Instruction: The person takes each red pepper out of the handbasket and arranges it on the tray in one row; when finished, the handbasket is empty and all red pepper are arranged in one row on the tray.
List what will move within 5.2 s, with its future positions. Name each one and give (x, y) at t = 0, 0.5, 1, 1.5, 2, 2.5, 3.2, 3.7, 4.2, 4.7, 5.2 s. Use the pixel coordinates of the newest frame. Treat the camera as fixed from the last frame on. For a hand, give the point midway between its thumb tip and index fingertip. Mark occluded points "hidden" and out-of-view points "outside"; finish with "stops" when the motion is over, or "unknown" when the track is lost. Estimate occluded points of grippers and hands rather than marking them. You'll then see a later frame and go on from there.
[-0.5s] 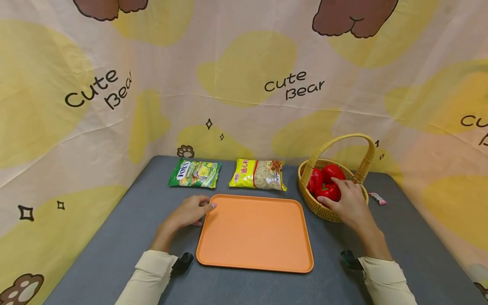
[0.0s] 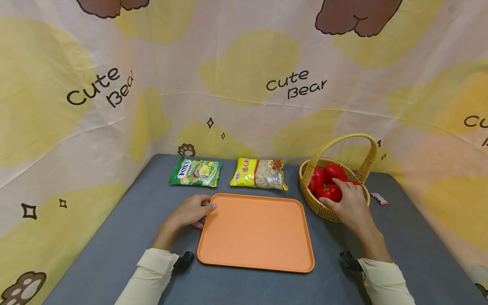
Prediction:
red bell pepper: (330, 194) (334, 191) (321, 185) (291, 195) (270, 199) (249, 200) (227, 201) stops
right hand: (325, 190) (331, 183) (322, 181) (291, 194) (267, 199) (247, 199) (225, 199) (222, 198) (227, 196) (249, 194) (275, 185)

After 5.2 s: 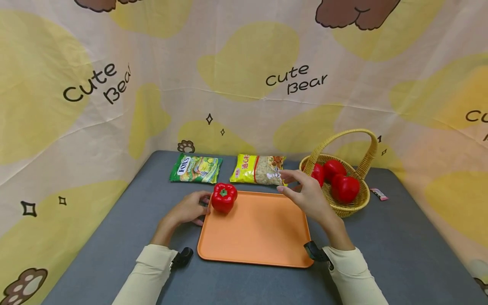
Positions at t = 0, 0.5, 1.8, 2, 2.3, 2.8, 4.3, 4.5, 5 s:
red bell pepper: (345, 188) (345, 188) (345, 188) (345, 188) (345, 189) (346, 183) (277, 179) (267, 184) (255, 194)
right hand: (275, 181) (304, 173) (343, 179) (342, 180) (341, 182) (345, 175) (278, 180) (268, 185) (254, 193)

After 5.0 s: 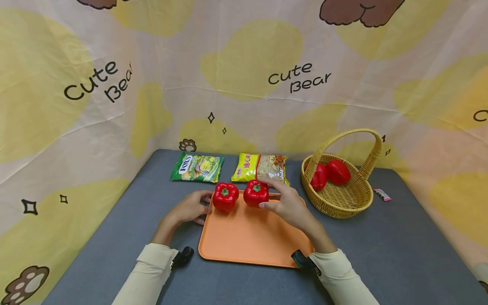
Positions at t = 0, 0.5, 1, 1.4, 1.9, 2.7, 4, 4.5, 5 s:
right hand: (256, 193) (251, 197) (250, 198) (250, 198) (250, 198) (261, 190) (323, 159) (319, 160) (317, 165)

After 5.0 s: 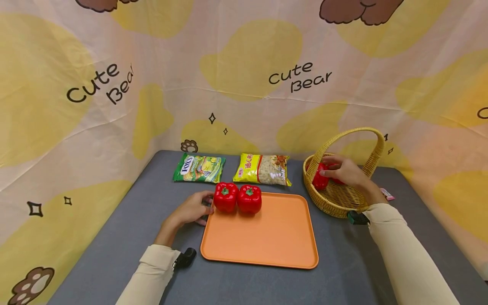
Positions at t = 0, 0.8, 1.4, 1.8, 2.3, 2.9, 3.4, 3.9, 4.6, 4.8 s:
red bell pepper: (321, 176) (324, 183) (324, 186) (329, 186) (336, 185) (313, 186) (292, 189) (285, 190) (276, 198) (276, 198)
right hand: (319, 165) (321, 175) (326, 178) (329, 175) (336, 175) (311, 182) (292, 185) (284, 187) (274, 193) (275, 194)

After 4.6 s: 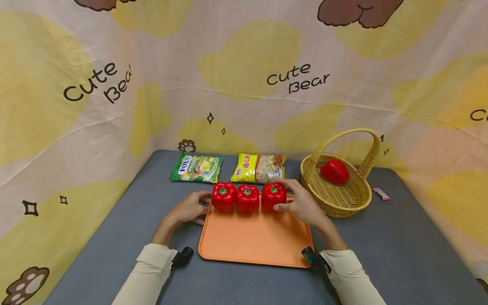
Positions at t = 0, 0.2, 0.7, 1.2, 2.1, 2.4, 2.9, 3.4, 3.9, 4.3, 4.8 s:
right hand: (272, 193) (272, 194) (272, 196) (272, 196) (272, 196) (272, 197) (287, 190) (318, 178) (329, 165) stops

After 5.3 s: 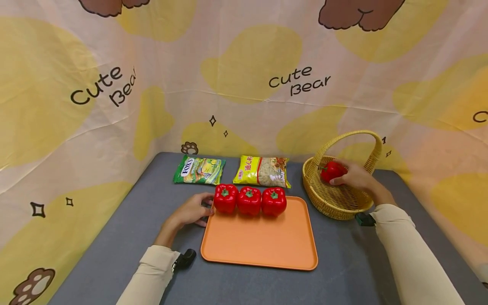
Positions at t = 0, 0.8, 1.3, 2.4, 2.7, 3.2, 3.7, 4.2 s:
red bell pepper: (334, 174) (333, 182) (336, 185) (327, 185) (318, 189) (306, 198) (302, 200) (299, 203)
right hand: (329, 171) (327, 177) (331, 180) (329, 185) (320, 187) (307, 196) (303, 199) (300, 201)

